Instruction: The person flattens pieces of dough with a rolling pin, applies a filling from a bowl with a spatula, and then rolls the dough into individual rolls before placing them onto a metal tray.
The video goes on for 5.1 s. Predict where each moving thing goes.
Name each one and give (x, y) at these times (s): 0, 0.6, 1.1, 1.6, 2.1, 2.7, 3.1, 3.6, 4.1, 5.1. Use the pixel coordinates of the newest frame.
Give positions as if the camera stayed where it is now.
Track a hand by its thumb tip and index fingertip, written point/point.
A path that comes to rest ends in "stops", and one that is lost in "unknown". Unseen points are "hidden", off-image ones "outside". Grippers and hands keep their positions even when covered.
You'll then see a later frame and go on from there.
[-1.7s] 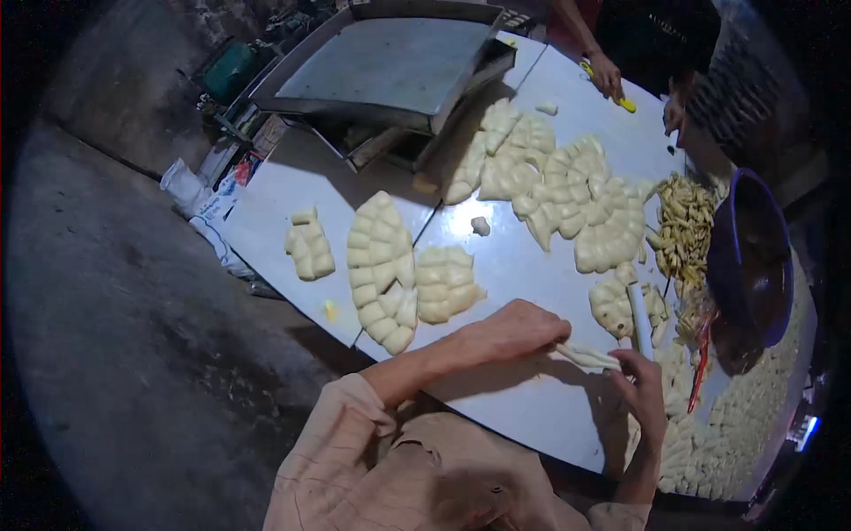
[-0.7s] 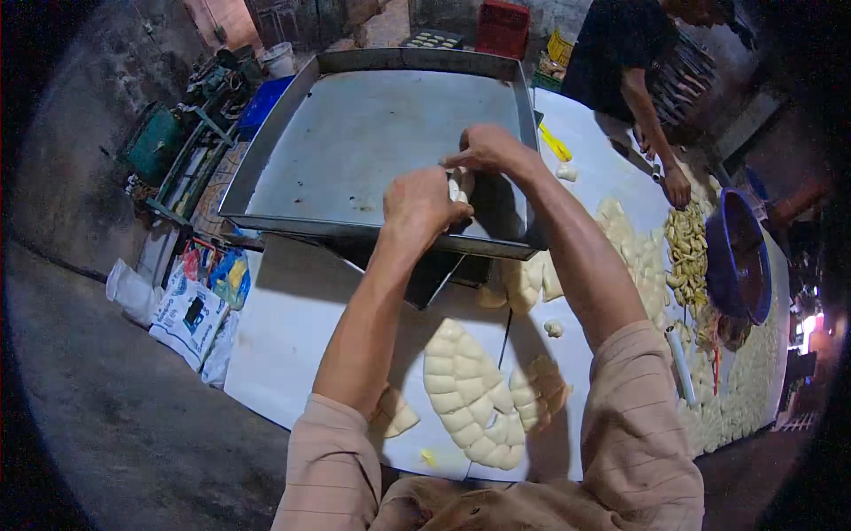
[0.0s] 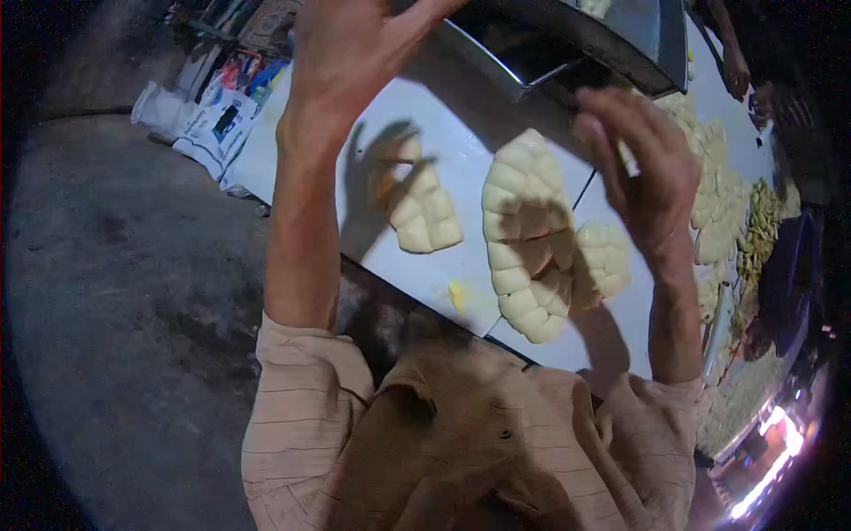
small piece of dough: (602, 235) (602, 235) (602, 235) (602, 235) (602, 235) (616, 240) (625, 246) (626, 267) (651, 269) (640, 345)
left hand: outside (396, 254)/(383, 231) (400, 251)/(395, 226) (527, 298)/(525, 266) (587, 276)/(588, 244) (606, 241)/(604, 222) (608, 234)/(601, 220) (602, 219)/(604, 194) (622, 276)/(648, 216) (644, 267)/(646, 218)
right hand: (587, 123)/(584, 95) (465, 328)/(475, 282) (558, 355)/(612, 327) (562, 358)/(607, 329) (625, 283)/(635, 258) (619, 243)/(622, 220) (639, 256)/(636, 255) (623, 280)/(632, 258) (645, 276)/(643, 259) (641, 348)/(644, 331)

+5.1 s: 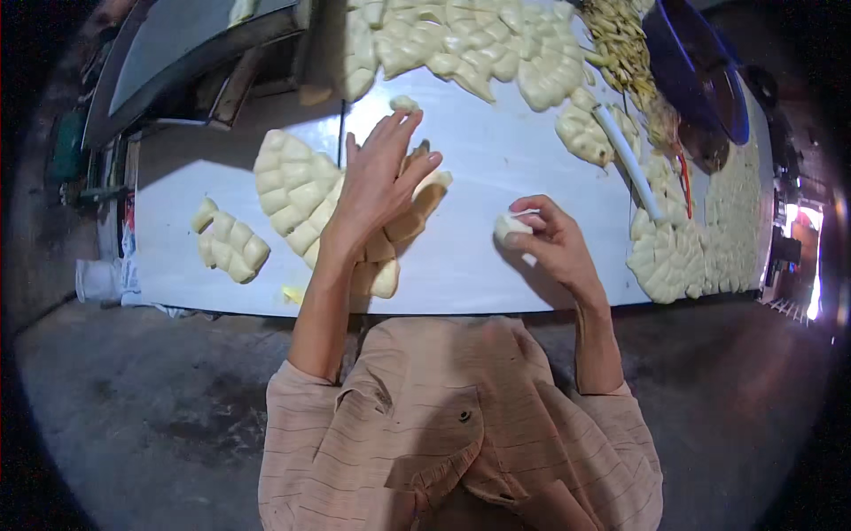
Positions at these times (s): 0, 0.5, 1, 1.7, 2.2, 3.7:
white rolling pin: (629, 161) (629, 161) (616, 152) (505, 245) (507, 178) (507, 180)
left hand: (437, 156)/(415, 114) (500, 279)/(499, 228) (504, 301)/(500, 246) (490, 251)/(467, 207) (499, 131)/(496, 84) (482, 124)/(475, 90)
right hand: (513, 231)/(508, 213) (492, 283)/(505, 225) (620, 185)/(640, 163) (526, 252)/(529, 212) (530, 170)/(536, 130) (522, 142)/(533, 107)

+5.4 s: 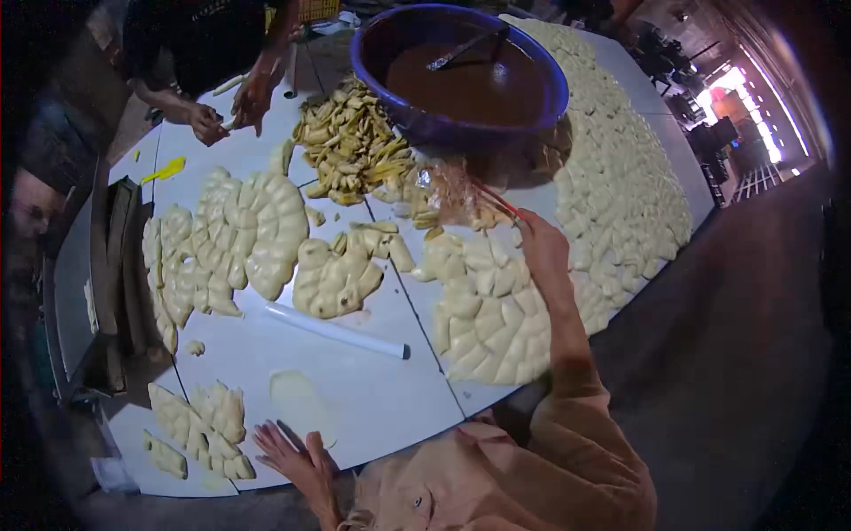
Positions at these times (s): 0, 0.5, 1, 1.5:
red spatula: (499, 203) (469, 104) (471, 115) (462, 122)
left hand: (307, 431)/(266, 420) (294, 457)/(263, 470) (295, 452)/(265, 465) (304, 457)/(272, 471)
right hand: (520, 223)/(521, 208) (487, 112)/(483, 104) (481, 119)/(475, 113) (479, 119)/(475, 124)

